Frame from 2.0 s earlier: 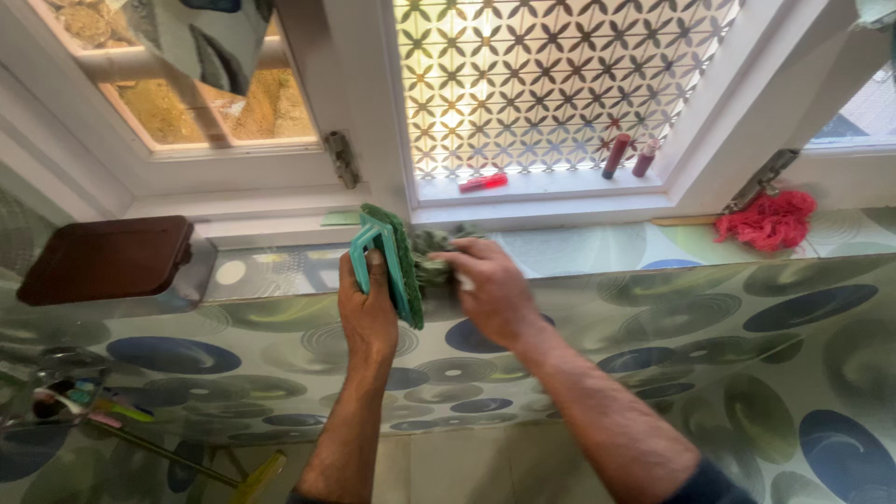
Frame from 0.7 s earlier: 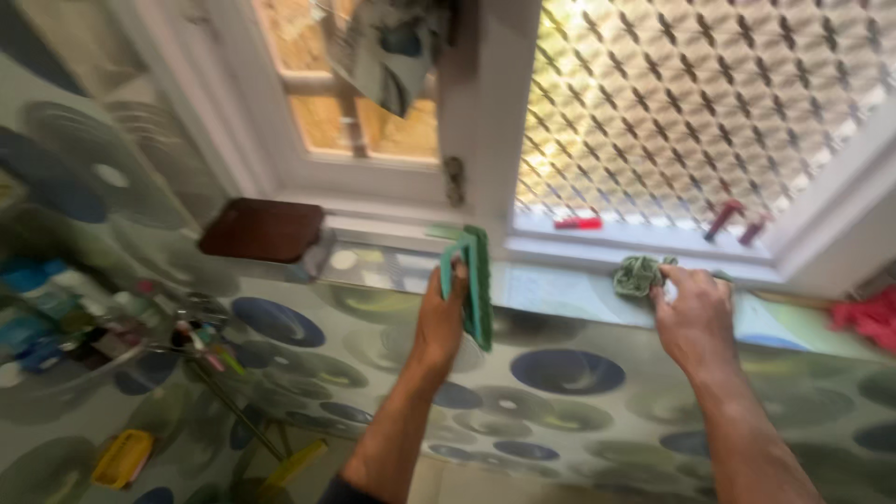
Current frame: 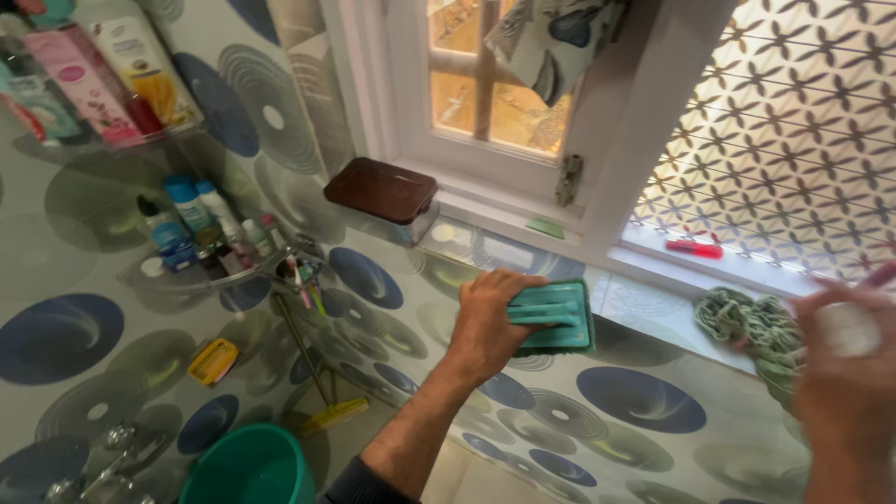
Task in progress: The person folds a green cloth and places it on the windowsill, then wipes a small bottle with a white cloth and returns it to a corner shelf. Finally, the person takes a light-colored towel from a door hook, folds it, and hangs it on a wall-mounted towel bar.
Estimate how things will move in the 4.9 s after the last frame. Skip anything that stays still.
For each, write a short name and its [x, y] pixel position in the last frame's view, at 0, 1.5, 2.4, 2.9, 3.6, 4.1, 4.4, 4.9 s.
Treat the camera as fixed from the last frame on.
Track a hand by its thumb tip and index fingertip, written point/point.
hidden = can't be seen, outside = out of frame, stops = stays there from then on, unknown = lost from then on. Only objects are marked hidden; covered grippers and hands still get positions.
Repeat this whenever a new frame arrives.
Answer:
teal scrub brush with green pad: [550, 316] [462, 237] stops
small white cloth: [846, 329] [488, 238] [679, 416] [713, 482] hidden hidden hidden hidden
red mesh bath sponge: outside outside outside outside [629, 444] [392, 401] [225, 367] [240, 244]
left hand: [551, 323]/[542, 281] [451, 296]/[448, 247] [687, 423]/[717, 412] [720, 465]/[729, 456] [602, 432]/[600, 423] [362, 381]/[408, 371] [207, 342]/[251, 357] [253, 291]/[257, 293]
right hand: [759, 311]/[779, 301] [470, 236]/[477, 213] [721, 432]/[743, 378] outside [634, 455]/[643, 445] [393, 406]/[386, 374] [214, 391]/[205, 354] [247, 250]/[241, 240]

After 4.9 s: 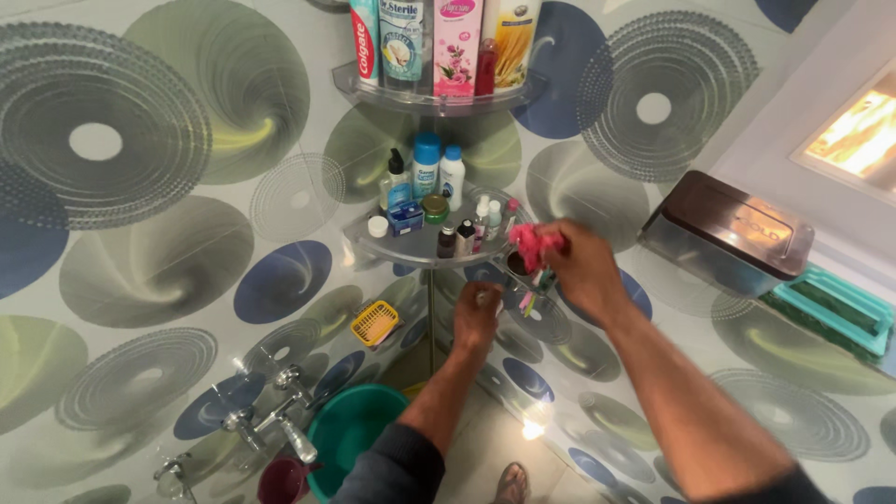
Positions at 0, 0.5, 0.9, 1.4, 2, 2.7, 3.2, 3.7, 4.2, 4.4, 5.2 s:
small white cloth: hidden hidden hidden hidden hidden hidden hidden [550, 364] [671, 393] outside outside
red mesh bath sponge: [533, 244] [517, 255] [517, 258] [512, 261] [517, 262] stops
left hand: [500, 288]/[497, 289] [517, 287]/[513, 251] [507, 290]/[511, 276] [511, 293]/[514, 271] [508, 289]/[518, 276] [508, 287]/[520, 270] [481, 274]/[499, 271] [504, 320]/[561, 326] [665, 355]/[686, 367] outside outside
right hand: [547, 254]/[539, 240] [523, 258]/[524, 246] [527, 266]/[527, 257] [521, 272]/[520, 280] [518, 257]/[513, 261] [524, 266]/[529, 269] [488, 270]/[477, 252] [576, 334]/[545, 311] [712, 387]/[679, 362] outside outside

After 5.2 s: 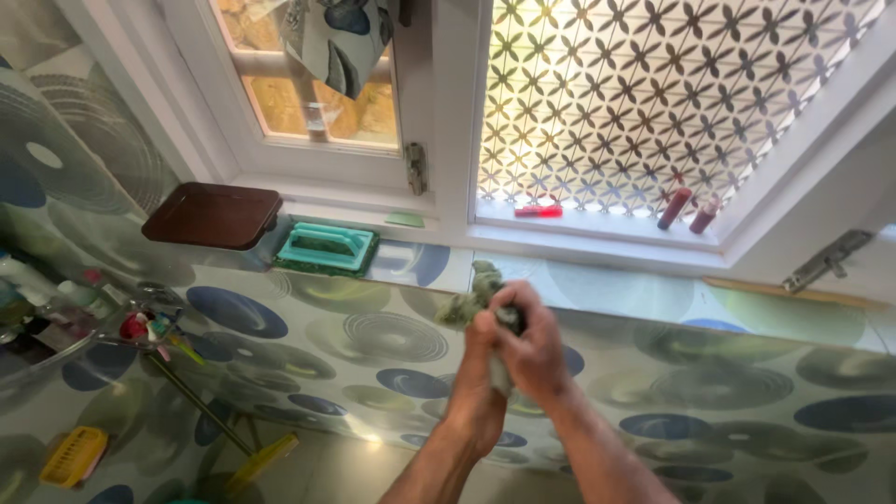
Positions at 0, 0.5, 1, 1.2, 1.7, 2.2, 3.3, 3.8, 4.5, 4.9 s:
green cloth: [479, 298] [476, 305] [495, 255] [640, 274] [506, 269] [521, 258] [536, 255] [536, 255] hidden hidden
small white cloth: [498, 372] [494, 337] [491, 304] [508, 303] [484, 289] [499, 281] [469, 303] [418, 371] [126, 498] outside
slim dark red bottle: [673, 209] [673, 209] [673, 209] [673, 209] [673, 209] [673, 209] [675, 205] [465, 309] outside outside
left hand: [480, 320]/[492, 310] [449, 325]/[488, 314] [484, 291]/[494, 303] [515, 293]/[508, 301] [471, 292]/[489, 276] [533, 262]/[518, 258] [485, 296]/[486, 294] [417, 334]/[425, 323] outside outside
right hand: [482, 320]/[490, 317] [472, 327]/[474, 305] [502, 275]/[502, 265] [635, 283]/[644, 267] [501, 299]/[505, 279] [540, 312]/[524, 281] [657, 205]/[681, 206] [457, 326]/[454, 320] outside/[153, 463] outside

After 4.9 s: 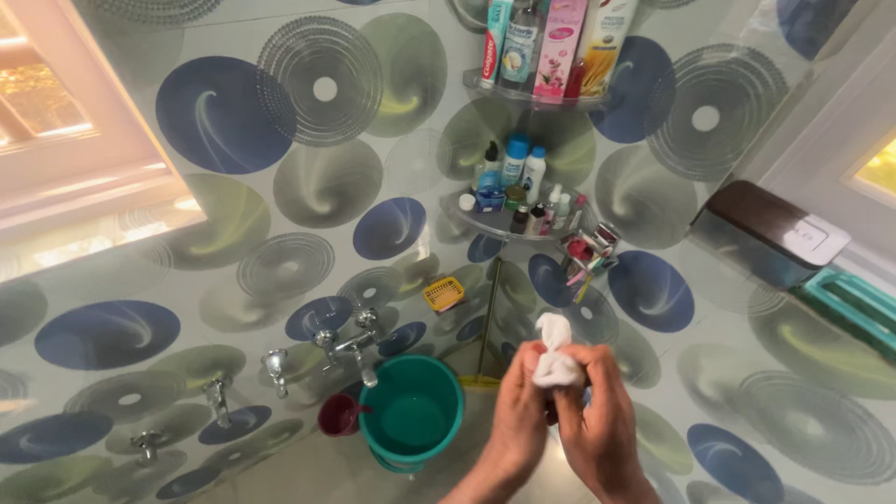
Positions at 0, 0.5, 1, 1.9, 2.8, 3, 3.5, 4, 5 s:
small white cloth: [554, 356] [523, 297] [555, 255] [564, 189] [567, 169] [569, 168] [569, 124] [623, 87] [591, 104]
slim dark red bottle: [550, 406] [546, 316] [542, 254] [552, 169] hidden hidden [556, 98] [619, 57] [585, 81]
left hand: [532, 349]/[559, 355] [505, 318]/[533, 312] [526, 244]/[537, 237] [533, 186]/[545, 189] [546, 197]/[547, 186] [549, 196]/[549, 186] [538, 143]/[526, 115] [513, 139]/[504, 130] [541, 148]/[537, 144]
right hand: [560, 376]/[567, 352] [513, 321]/[524, 319] [563, 255]/[561, 245] [560, 162]/[556, 156] [548, 155]/[561, 150] [548, 159]/[558, 147] [554, 112]/[562, 87] [617, 64]/[634, 36] [583, 88]/[599, 63]

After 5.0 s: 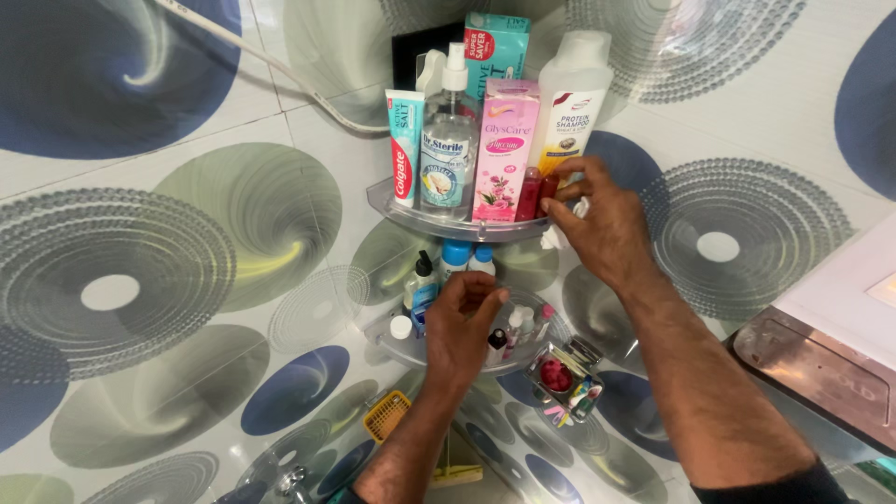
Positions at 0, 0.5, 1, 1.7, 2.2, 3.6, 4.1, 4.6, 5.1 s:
small white cloth: [561, 227] [595, 254] outside outside outside outside outside outside outside
small mauve bottle: hidden hidden hidden outside outside outside outside [614, 469] [600, 428]
left hand: [502, 293]/[493, 283] [522, 307]/[515, 298] outside outside outside outside outside [642, 491]/[636, 465] [614, 447]/[618, 432]
right hand: [547, 206]/[564, 169] [590, 222]/[607, 206] outside outside outside outside outside [641, 486]/[601, 468] [630, 464]/[589, 462]

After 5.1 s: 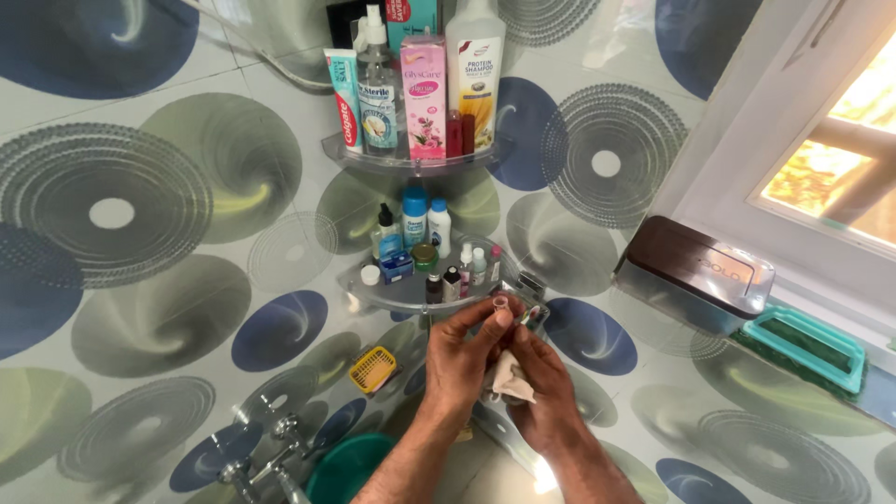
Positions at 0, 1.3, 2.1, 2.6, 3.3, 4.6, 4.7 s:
small white cloth: [510, 379] [518, 268] [516, 148] [519, 156] [520, 162] outside hidden
small mauve bottle: [501, 305] [499, 242] [506, 125] [501, 131] stops
left hand: [508, 314]/[515, 308] [500, 248]/[494, 231] [500, 159]/[512, 124] [496, 160]/[507, 147] [486, 171]/[498, 149] [850, 499]/[880, 442] outside
right hand: [524, 330]/[495, 334] [495, 260]/[507, 244] [506, 138]/[517, 134] [508, 148]/[512, 146] [509, 152]/[514, 151] outside/[895, 377] outside

